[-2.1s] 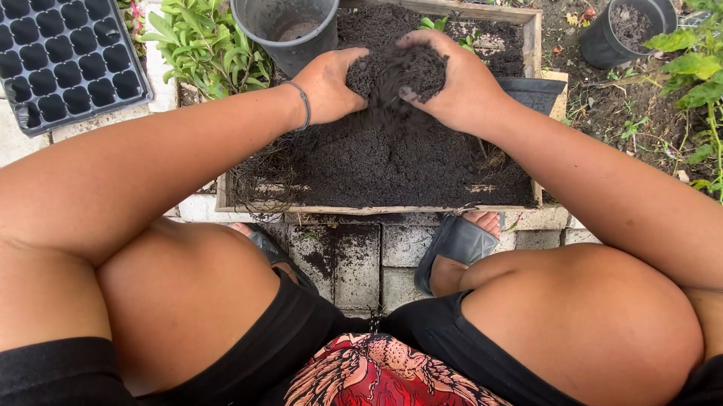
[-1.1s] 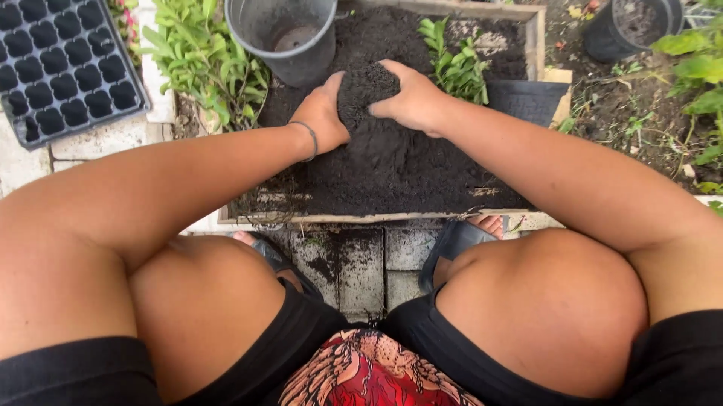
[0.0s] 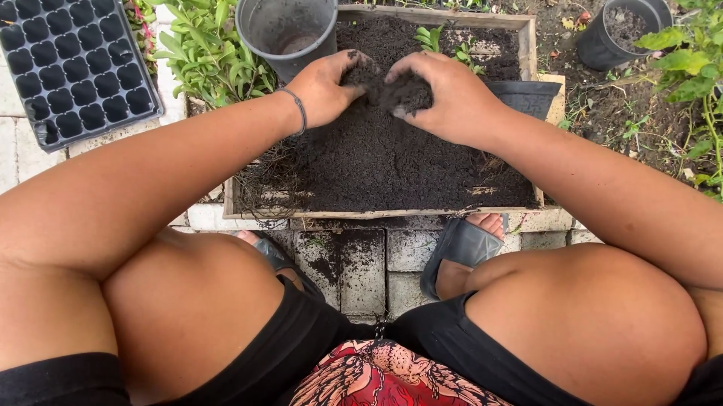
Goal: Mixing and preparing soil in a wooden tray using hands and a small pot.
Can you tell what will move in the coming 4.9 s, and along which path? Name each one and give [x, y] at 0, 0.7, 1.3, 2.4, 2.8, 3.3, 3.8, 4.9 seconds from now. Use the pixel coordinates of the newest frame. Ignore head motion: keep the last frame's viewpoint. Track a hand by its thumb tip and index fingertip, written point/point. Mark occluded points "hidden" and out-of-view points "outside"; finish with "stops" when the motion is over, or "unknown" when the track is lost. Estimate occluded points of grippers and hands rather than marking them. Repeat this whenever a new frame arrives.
dark potting soil: [390, 99] [390, 118] [392, 85] [385, 125] [370, 108] [390, 66] [389, 128] [396, 72]
left hand: [362, 87]/[376, 82] [387, 117]/[336, 90] [381, 110]/[379, 72] [364, 186]/[347, 84] [374, 137]/[356, 72] [365, 45]/[378, 47] [369, 141]/[331, 78] [380, 85]/[383, 59]
right hand: [400, 116]/[390, 84] [397, 98]/[425, 113] [392, 111]/[400, 86] [364, 55]/[373, 42] [349, 101]/[353, 74] [388, 71]/[404, 40] [413, 95]/[447, 83] [395, 88]/[416, 49]

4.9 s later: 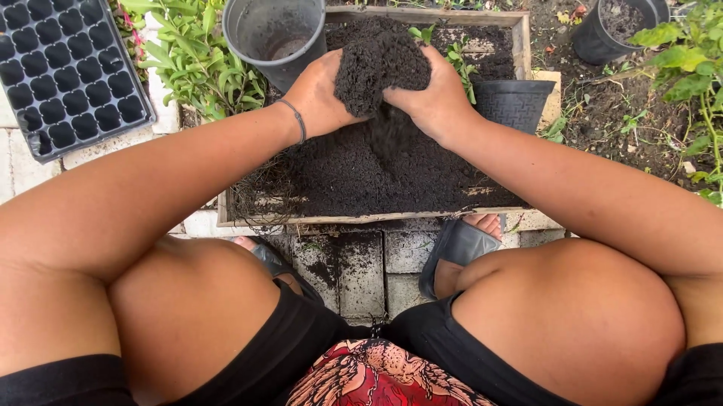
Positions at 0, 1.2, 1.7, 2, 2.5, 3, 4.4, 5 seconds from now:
dark potting soil: [382, 73] [378, 105] [384, 72] [384, 76] [375, 125] [377, 127] [382, 117] [387, 111]
left hand: [366, 87]/[369, 61] [373, 130]/[363, 68] [362, 92]/[369, 40] [369, 103]/[373, 57] [355, 143]/[325, 75] [363, 175]/[341, 100] [353, 181]/[395, 184] [352, 133]/[371, 131]
right hand: [381, 90]/[402, 50] [363, 110]/[382, 86] [377, 93]/[421, 44] [391, 97]/[406, 44] [392, 114]/[412, 96] [351, 133]/[402, 125] [338, 59]/[351, 41] [366, 82]/[379, 39]

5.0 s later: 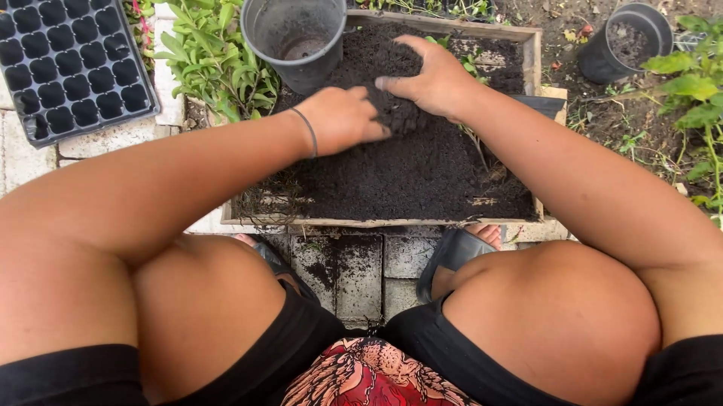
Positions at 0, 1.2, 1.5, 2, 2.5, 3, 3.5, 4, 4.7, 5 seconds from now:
dark potting soil: [395, 113] [379, 120] [386, 89] [403, 75] [388, 105] [387, 128] [394, 99] [398, 88] [383, 132] [369, 126]
left hand: [358, 133]/[378, 132] [386, 106]/[357, 76] [384, 112]/[378, 62] [379, 104]/[385, 70] [369, 114]/[361, 86] [392, 157]/[365, 77] [349, 110]/[371, 63] [376, 95]/[380, 74] [357, 179]/[350, 85] [357, 170]/[354, 95]
right hand: [379, 83]/[393, 41] [385, 94]/[411, 92] [386, 105]/[410, 70] [406, 96]/[425, 41] [401, 109]/[399, 66] [378, 94]/[400, 97] [402, 113]/[412, 96] [410, 100]/[406, 76] [351, 108]/[367, 71] [367, 154]/[372, 91]

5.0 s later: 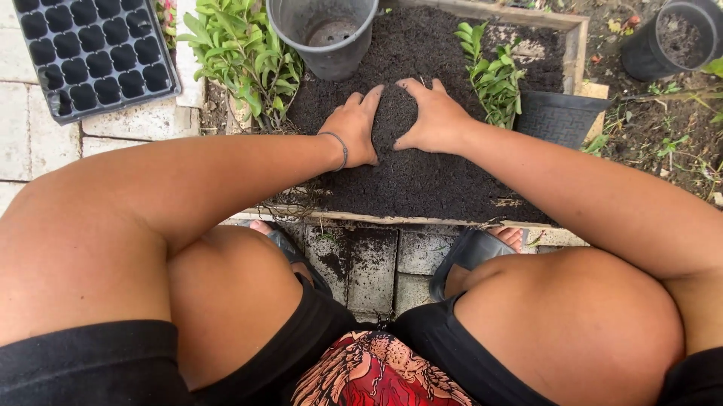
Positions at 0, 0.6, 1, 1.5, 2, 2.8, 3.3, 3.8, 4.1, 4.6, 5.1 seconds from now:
dark potting soil: [393, 118] [427, 68] [431, 66] [413, 127] [414, 119] [429, 58] [422, 101] [411, 94] [422, 63] [435, 64] [413, 127]
left hand: [377, 163]/[378, 85] [394, 73]/[403, 20] [402, 67]/[407, 37] [410, 154]/[358, 84] [400, 156]/[390, 75] [391, 77]/[392, 11] [408, 85]/[382, 38] [405, 133]/[400, 54] [378, 86]/[403, 52] [395, 75]/[419, 36] [410, 141]/[367, 68]
right hand: [389, 149]/[399, 82] [435, 91]/[444, 40] [446, 74]/[448, 25] [422, 109]/[464, 111] [392, 118]/[444, 99] [443, 78]/[462, 22] [434, 53]/[443, 39] [393, 96]/[421, 58] [435, 91]/[443, 44] [466, 74]/[460, 29] [424, 102]/[459, 95]

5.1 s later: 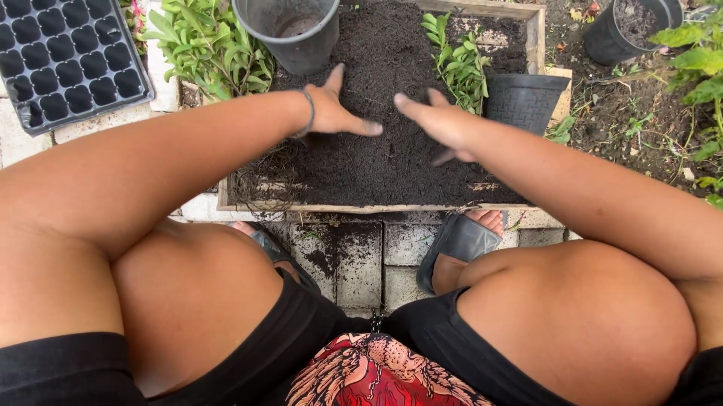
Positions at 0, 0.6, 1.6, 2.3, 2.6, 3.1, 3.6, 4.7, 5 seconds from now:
dark potting soil: [386, 118] [393, 89] [395, 76] [380, 106] [380, 91] [404, 55] [392, 99] [400, 66] [393, 111]
left hand: [383, 131]/[338, 64] [369, 117]/[380, 72] [369, 61]/[380, 51] [370, 163]/[348, 68] [353, 116]/[368, 88] [366, 72]/[376, 51] [370, 79]/[342, 70] [379, 68]/[382, 44] [376, 99]/[366, 43]
right hand: [393, 92]/[429, 85] [390, 113]/[399, 84] [413, 71]/[403, 42] [358, 109]/[370, 64] [386, 111]/[383, 79] [420, 65]/[428, 8] [403, 103]/[429, 91] [406, 93]/[407, 37] [397, 36]/[397, 23]

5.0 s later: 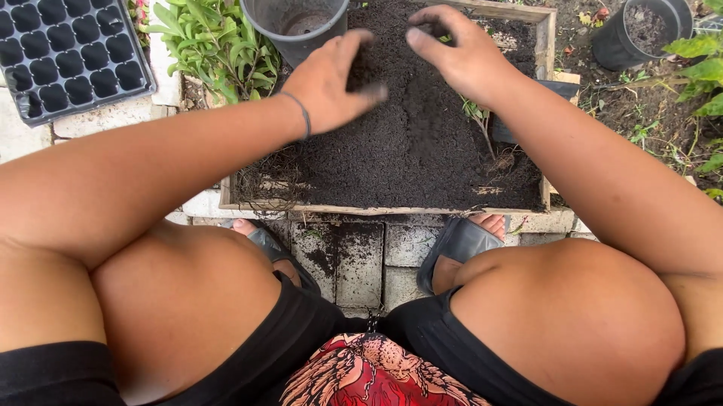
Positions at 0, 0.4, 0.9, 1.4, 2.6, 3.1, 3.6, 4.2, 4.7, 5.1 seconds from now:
dark potting soil: [401, 113] [390, 115] [380, 111] [406, 66] [385, 123] [405, 83] [401, 97] [397, 102] [406, 73] [396, 103]
left hand: [385, 100]/[376, 43] [374, 180]/[356, 75] [370, 150]/[371, 91] [381, 92]/[384, 54] [364, 145]/[380, 77] [387, 98]/[391, 65] [377, 85]/[383, 48] [384, 142]/[392, 69] [382, 87]/[398, 59] [373, 133]/[381, 71]
right hand: [409, 37]/[408, 23] [365, 77]/[370, 58] [380, 144]/[374, 91] [413, 94]/[430, 28] [390, 153]/[387, 78] [407, 114]/[414, 59] [425, 80]/[412, 55] [382, 118]/[402, 84] [432, 92]/[420, 51] [403, 141]/[407, 45]

